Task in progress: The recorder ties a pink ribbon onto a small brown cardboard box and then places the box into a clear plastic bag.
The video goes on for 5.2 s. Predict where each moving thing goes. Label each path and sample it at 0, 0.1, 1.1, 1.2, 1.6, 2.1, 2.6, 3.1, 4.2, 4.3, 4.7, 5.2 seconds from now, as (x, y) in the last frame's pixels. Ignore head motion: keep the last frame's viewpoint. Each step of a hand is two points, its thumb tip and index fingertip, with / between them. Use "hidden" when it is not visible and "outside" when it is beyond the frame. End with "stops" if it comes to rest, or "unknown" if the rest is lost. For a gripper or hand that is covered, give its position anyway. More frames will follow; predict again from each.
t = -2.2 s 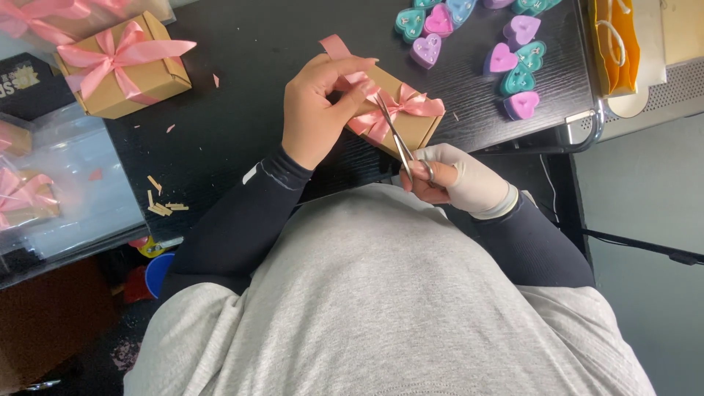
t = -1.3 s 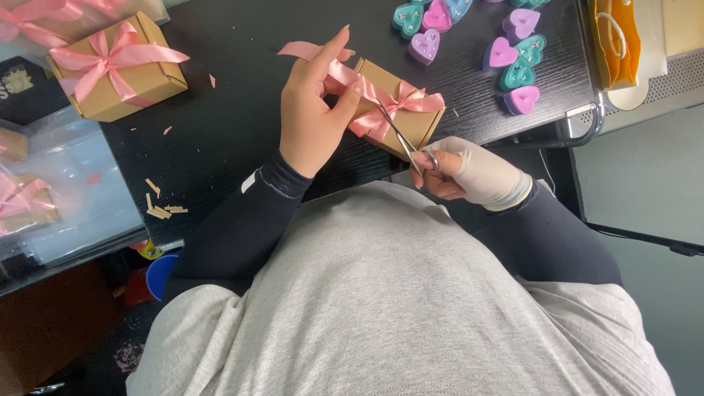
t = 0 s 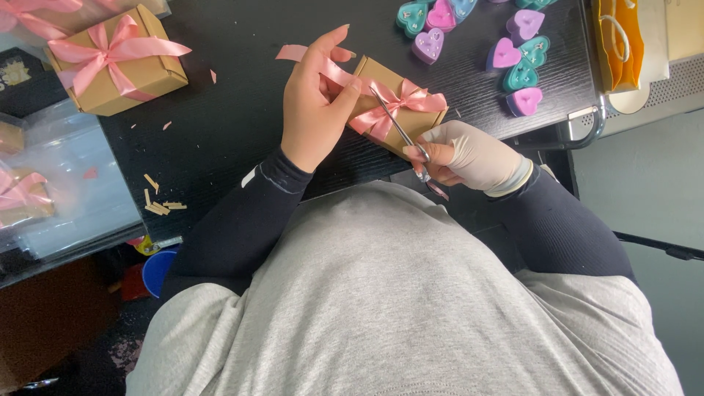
brown cardboard box with pink bow: (398, 106) (398, 106) (398, 106) (398, 106) (398, 106) (398, 106) (398, 106) (398, 106) (386, 110) (386, 107) (372, 69) (337, 134)
small metal scissors: (400, 130) (401, 130) (405, 130) (405, 130) (407, 126) (408, 125) (406, 126) (450, 118) (439, 97) (438, 98) (439, 103) (442, 113)
pink ribbon offcut strip: (321, 64) (321, 63) (325, 68) (325, 67) (327, 70) (327, 71) (328, 72) (305, 60) (268, 79) stops
left hand: (354, 84)/(343, 31) (354, 83)/(342, 30) (360, 87)/(341, 28) (361, 87)/(342, 27) (363, 91)/(341, 29) (366, 91)/(340, 28) (368, 92)/(338, 26) (344, 76)/(311, 20) (348, 130)/(380, 40) (352, 128)/(379, 33) (380, 119)/(322, 73) (339, 178)/(246, 109)
right hand: (411, 148)/(423, 171) (413, 148)/(421, 170) (421, 141)/(416, 163) (417, 145)/(420, 162) (425, 148)/(427, 162) (424, 143)/(427, 157) (414, 142)/(429, 161) (451, 152)/(456, 160) (445, 120)/(455, 107) (448, 115)/(456, 105) (425, 143)/(427, 89) (363, 132)/(347, 84)

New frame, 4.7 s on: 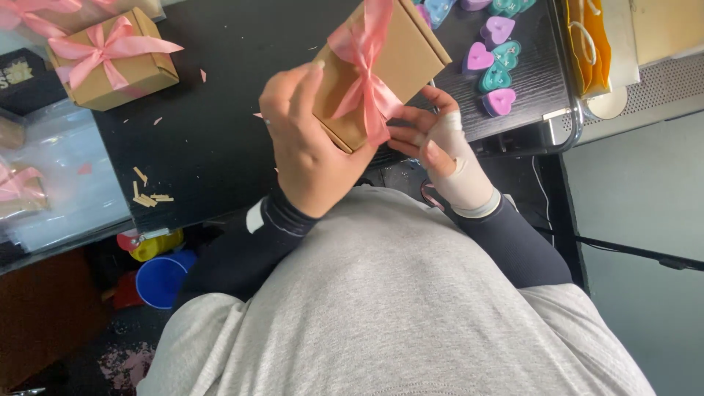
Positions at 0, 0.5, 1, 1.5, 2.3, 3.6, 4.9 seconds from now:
brown cardboard box with pink bow: (372, 72) (342, 133) (312, 190) (153, 119) (118, 171) (131, 135) (154, 133)
pink ribbon offcut strip: (259, 114) (259, 114) (259, 114) (259, 114) (194, 169) (232, 205) (232, 205)
left hand: (378, 120)/(323, 76) (338, 178)/(247, 112) (286, 190)/(255, 133) (123, 128)/(132, 110) (93, 184)/(99, 160) (111, 161)/(102, 131) (141, 143)/(129, 117)
right hand: (422, 144)/(423, 92) (362, 133)/(345, 87) (322, 157)/(300, 119) (361, 163)/(379, 94) (259, 192)/(242, 134) (293, 224)/(290, 135) (254, 154)/(264, 80)

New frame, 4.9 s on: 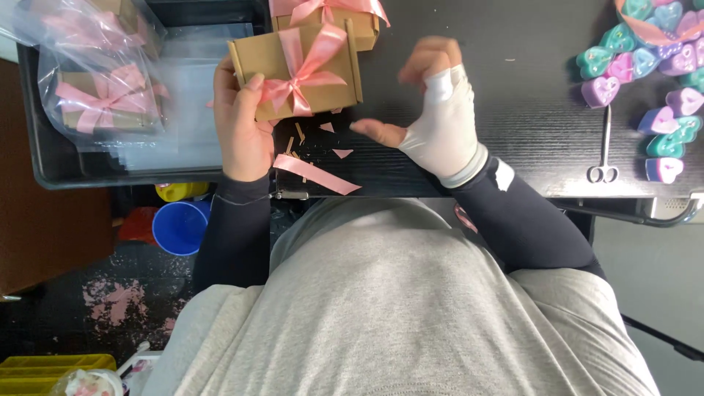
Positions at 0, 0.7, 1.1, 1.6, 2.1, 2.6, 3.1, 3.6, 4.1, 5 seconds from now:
brown cardboard box with pink bow: (297, 72) outside outside stops
pink ribbon offcut strip: (316, 175) (316, 175) (316, 175) (316, 175) (316, 175) (316, 175) (314, 176) (319, 150) (330, 94) (353, 96)
clear plastic bag with handle cutout: hidden hidden hidden (218, 92) (194, 66) (164, 64) (141, 54) (153, 65) (288, 104) (511, 72)
left hand: (255, 79)/(248, 51) (227, 101)/(217, 77) (269, 138)/(238, 85) (255, 115)/(245, 92) (217, 86)/(219, 78) (119, 86)/(141, 48) (156, 89)/(160, 49) (147, 121)/(133, 70) (323, 156)/(334, 144) (351, 148)/(374, 115)
right hand: (360, 124)/(395, 59) (337, 36)/outside (368, 46)/outside (389, 88)/(422, 5) (392, 80)/(409, 19) (376, 106)/(376, 79) (357, 165)/(335, 132) (344, 191)/(324, 125) (412, 149)/(376, 55) (558, 106)/(588, 75)

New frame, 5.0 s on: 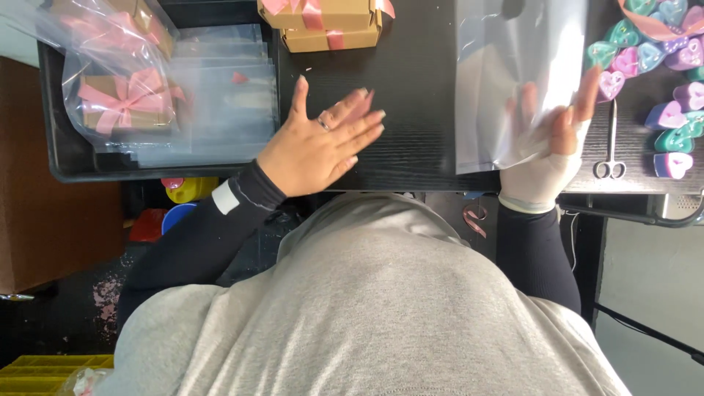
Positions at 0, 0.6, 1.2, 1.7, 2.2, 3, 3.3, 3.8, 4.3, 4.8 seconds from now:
pink ribbon offcut strip: (359, 108) (228, 70) (221, 66) stops
clear plastic bag with handle cutout: (517, 82) (503, 80) (489, 85) (496, 88) (464, 125) (418, 113) (414, 117) (399, 88) (403, 92) (525, 73)
left hand: (356, 157)/(379, 125) (247, 101)/(249, 82) (310, 110)/(307, 92) (262, 108)/(234, 80) (386, 147)/(364, 69) (381, 58)/(398, 46) (408, 57)/(430, 34) (413, 176)/(406, 114) (292, 131)/(254, 81) (357, 157)/(341, 99)
right hand: (565, 118)/(595, 87) (554, 116)/(576, 81) (537, 117)/(560, 73) (542, 121)/(569, 75) (539, 150)/(551, 111) (518, 154)/(558, 97) (472, 125)/(479, 91) (456, 112)/(457, 104) (465, 109)/(465, 102) (578, 115)/(577, 118)

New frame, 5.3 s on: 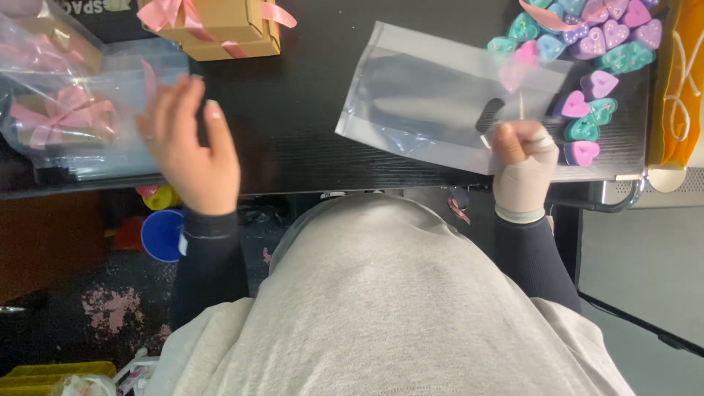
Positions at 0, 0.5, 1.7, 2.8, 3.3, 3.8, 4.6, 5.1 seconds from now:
brown cardboard box with pink bow: (201, 17) (201, 17) (201, 17) (201, 17) (291, 6) (321, 8) (492, 124) (492, 122)
clear plastic bag with handle cutout: (449, 99) (375, 127) (413, 136) (331, 146) (342, 143) (345, 147) (326, 171) (315, 168)
left hand: (219, 111)/(201, 91) (448, 177)/(411, 159) (477, 242)/(469, 239) (264, 137)/(236, 96) (280, 143)/(237, 91) (296, 156)/(279, 113) (383, 156)/(389, 137) (358, 152)/(349, 136)
right hand: (504, 131)/(503, 135) (417, 189)/(419, 178) (464, 111)/(404, 82) (373, 125)/(347, 123) (332, 58)/(345, 8) (358, 64)/outside (443, 170)/(528, 129) (435, 169)/(498, 128)

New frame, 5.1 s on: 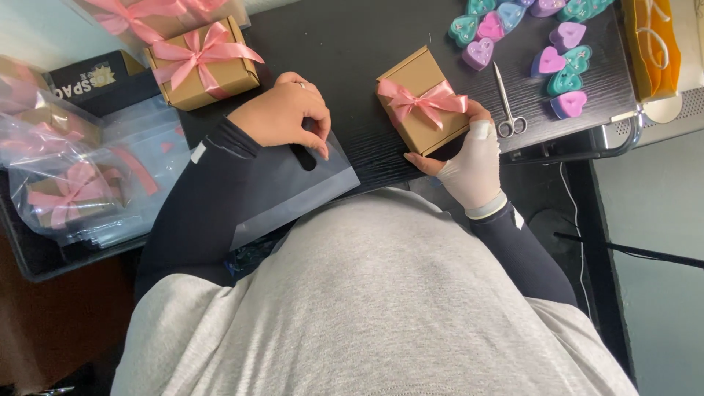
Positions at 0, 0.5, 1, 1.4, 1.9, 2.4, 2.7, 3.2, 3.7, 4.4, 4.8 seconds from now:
brown cardboard box with pink bow: (425, 101) (410, 103) (421, 114) (397, 128) (395, 141) (380, 143) (350, 158) (325, 166) (317, 177) (291, 179) (273, 178)
clear plastic bag with handle cutout: (288, 181) (303, 178) (309, 181) (313, 190) (319, 192) (315, 183) (331, 183) (329, 175) (338, 163) (320, 156) (308, 157)
left hand: (327, 157)/(314, 143) (356, 144)/(346, 133) (365, 149)/(355, 132) (360, 169)/(353, 149) (380, 166)/(371, 153) (388, 140)/(372, 129) (403, 141)/(392, 136) (413, 131)/(405, 119) (327, 130)/(319, 78) (235, 166)/(204, 133) (235, 160)/(193, 127)
right hand: (410, 156)/(461, 103) (430, 129)/(448, 80) (452, 115)/(439, 86) (427, 123)/(406, 102) (408, 129)/(390, 102) (391, 126)/(386, 79) (384, 154)/(363, 134) (362, 144)/(360, 141) (363, 195)/(348, 140) (355, 171)/(342, 169) (349, 181)/(315, 180)

